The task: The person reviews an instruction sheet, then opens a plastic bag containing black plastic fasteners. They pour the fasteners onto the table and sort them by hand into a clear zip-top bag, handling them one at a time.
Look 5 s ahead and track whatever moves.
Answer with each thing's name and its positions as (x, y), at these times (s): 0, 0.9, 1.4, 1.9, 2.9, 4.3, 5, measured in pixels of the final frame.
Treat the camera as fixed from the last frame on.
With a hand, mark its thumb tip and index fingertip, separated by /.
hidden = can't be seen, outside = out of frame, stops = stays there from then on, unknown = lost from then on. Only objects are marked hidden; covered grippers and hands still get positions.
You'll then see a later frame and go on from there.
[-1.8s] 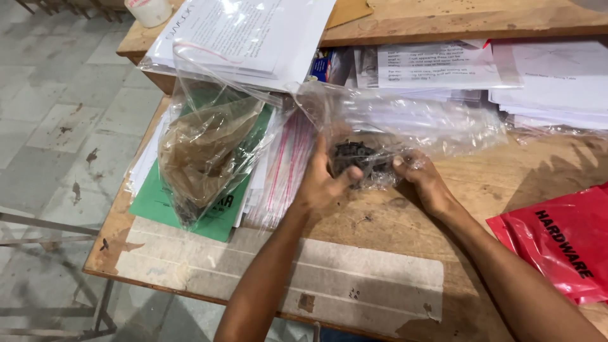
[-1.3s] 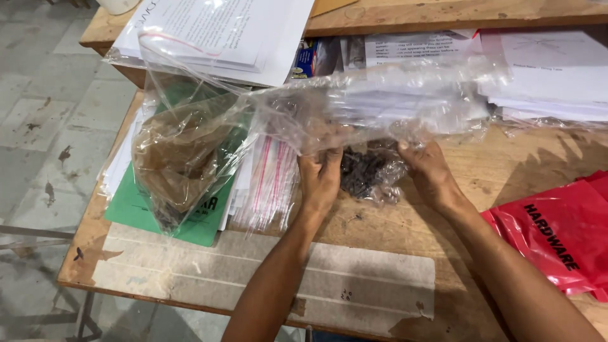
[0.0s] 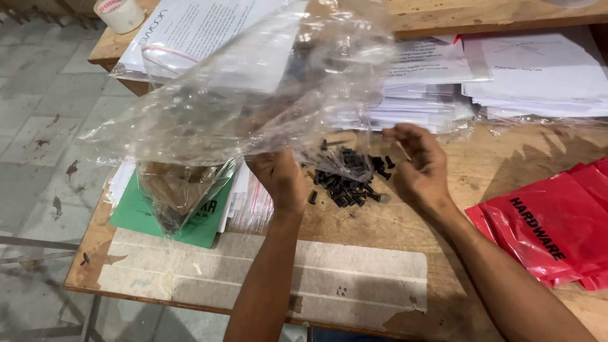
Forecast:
clear zip-top bag: (261, 100) (221, 276) (223, 301) (224, 294) (214, 296) (278, 252) (278, 252)
left hand: (285, 141)/(287, 150) (240, 316)/(256, 287) (222, 341)/(249, 314) unknown
right hand: (403, 165)/(394, 130) (348, 310)/(332, 260) (301, 317)/(289, 254) (303, 283)/(287, 254) (377, 205)/(382, 198) (500, 106)/(505, 86) (501, 94)/(501, 76)

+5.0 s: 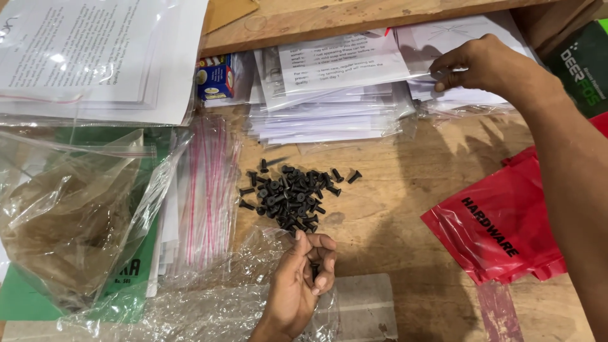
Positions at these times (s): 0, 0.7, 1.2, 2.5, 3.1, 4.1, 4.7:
white instruction sheet: (461, 48) (476, 53) (475, 42) (465, 16) stops
right hand: (437, 88)/(435, 68) (519, 12)/(513, 22) (483, 40)/(499, 32) outside/(498, 7) outside/(505, 7) outside/(502, 7) outside/(504, 9)

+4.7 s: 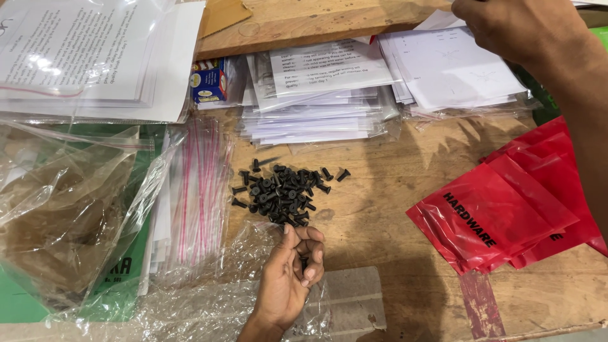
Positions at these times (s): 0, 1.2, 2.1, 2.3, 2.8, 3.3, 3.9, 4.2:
white instruction sheet: (441, 20) (409, 79) stops
handful of black fasteners: (304, 262) (262, 249) (270, 252) (267, 250) (243, 261) (241, 251) (237, 247) (238, 246)
left hand: (283, 228)/(317, 238) (200, 244)/(253, 201) (208, 233)/(272, 200) (206, 232)/(269, 197) (211, 233)/(245, 216) (214, 229)/(247, 219) (205, 231)/(235, 217) (207, 229)/(238, 217)
right hand: (480, 5)/(474, 17) (312, 210)/(307, 199) (295, 228)/(278, 211) (317, 216)/(304, 204) (309, 233)/(308, 221) (294, 227)/(284, 216) (300, 237)/(303, 230) (314, 235)/(290, 223)

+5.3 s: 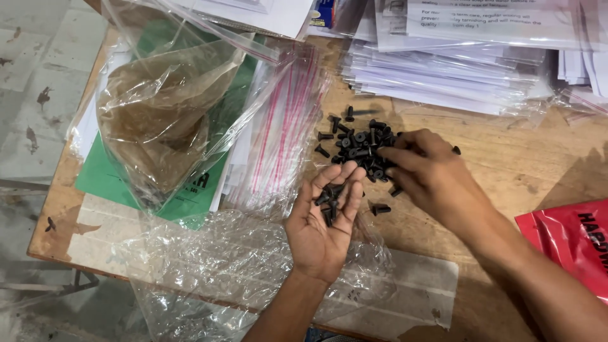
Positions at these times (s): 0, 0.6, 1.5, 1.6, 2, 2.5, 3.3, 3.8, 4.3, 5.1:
handful of black fasteners: (329, 201) (327, 202) (333, 204) (343, 207) (329, 203) (334, 204) (349, 206) (351, 205) (350, 207) (323, 242)
left hand: (303, 180)/(335, 171) (300, 181)/(333, 172) (303, 179)/(346, 168) (312, 178)/(359, 169) (313, 184)/(336, 176) (312, 186)/(337, 178) (322, 183)/(361, 173) (322, 180)/(367, 173) (325, 183)/(356, 176) (291, 210)/(334, 198)
right hand: (394, 174)/(385, 156) (396, 174)/(394, 159) (418, 165)/(401, 152) (413, 174)/(394, 161) (429, 168)/(416, 159) (413, 201)/(409, 183) (438, 165)/(392, 170) (429, 187)/(391, 152) (376, 193)/(358, 147) (370, 262)/(366, 209)

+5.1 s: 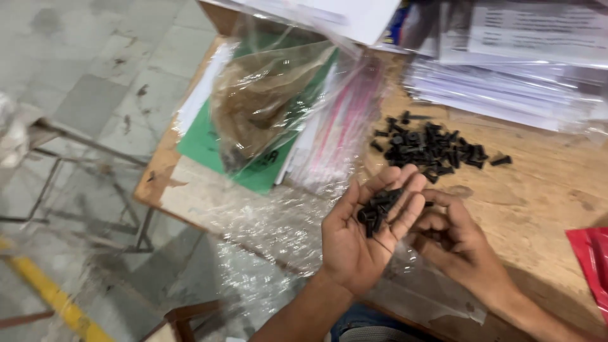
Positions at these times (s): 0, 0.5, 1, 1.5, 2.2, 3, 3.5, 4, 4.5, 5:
clear zip-top bag: (295, 237) (295, 237) (270, 246) (225, 252) (300, 190) (306, 205) (320, 213) (346, 212) (343, 209) (299, 196)
handful of black fasteners: (378, 210) (331, 250) (296, 287) (254, 331) (343, 204) (353, 216) (352, 217) (332, 227) (291, 259) (295, 250)
black fastener: (501, 161) (501, 161) (501, 161) (501, 161) (501, 161) (501, 161) (501, 161) (506, 160) (511, 159) (516, 158)
left hand: (352, 180)/(393, 172) (321, 237)/(339, 223) (406, 329)/(415, 305) (238, 338)/(168, 291) (305, 201)/(329, 177) (326, 211)/(334, 187) (359, 237)/(330, 202) (387, 309)/(390, 304) (399, 290)/(409, 274) (381, 203)/(395, 186)
right hand: (417, 243)/(418, 194) (398, 229)/(393, 199) (309, 261)/(301, 250) (233, 213)/(254, 219) (419, 189)/(413, 209) (424, 204)/(418, 215) (434, 200)/(429, 225) (462, 167)/(467, 200) (524, 156)/(503, 166) (522, 164)/(519, 151)

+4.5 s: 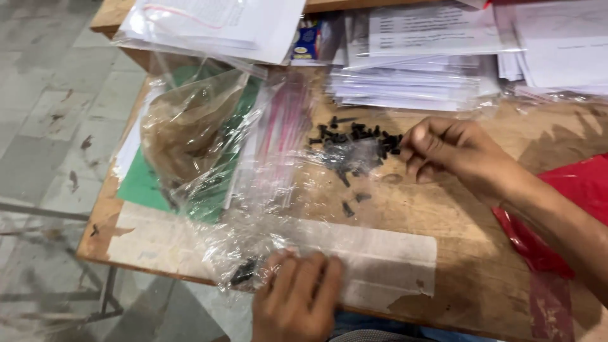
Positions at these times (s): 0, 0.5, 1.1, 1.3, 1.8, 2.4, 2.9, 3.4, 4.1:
clear zip-top bag: (280, 214) (245, 209) (257, 206) stops
black fastener: (422, 149) (426, 148) (423, 155) (445, 157) hidden hidden hidden hidden hidden
left hand: (328, 276)/(333, 260) (315, 204)/(323, 186) (329, 202)/(335, 191) (332, 200)/(336, 193) (328, 201)/(335, 192) (330, 200)/(334, 193) (328, 200)/(333, 191) stops
right hand: (418, 144)/(407, 155) (429, 152)/(426, 142) (431, 166)/(430, 149) (448, 170)/(452, 158) (454, 126)/(443, 132) (439, 123)/(433, 132) (409, 138)/(410, 140) (424, 140)/(412, 146) (399, 162)/(408, 158)

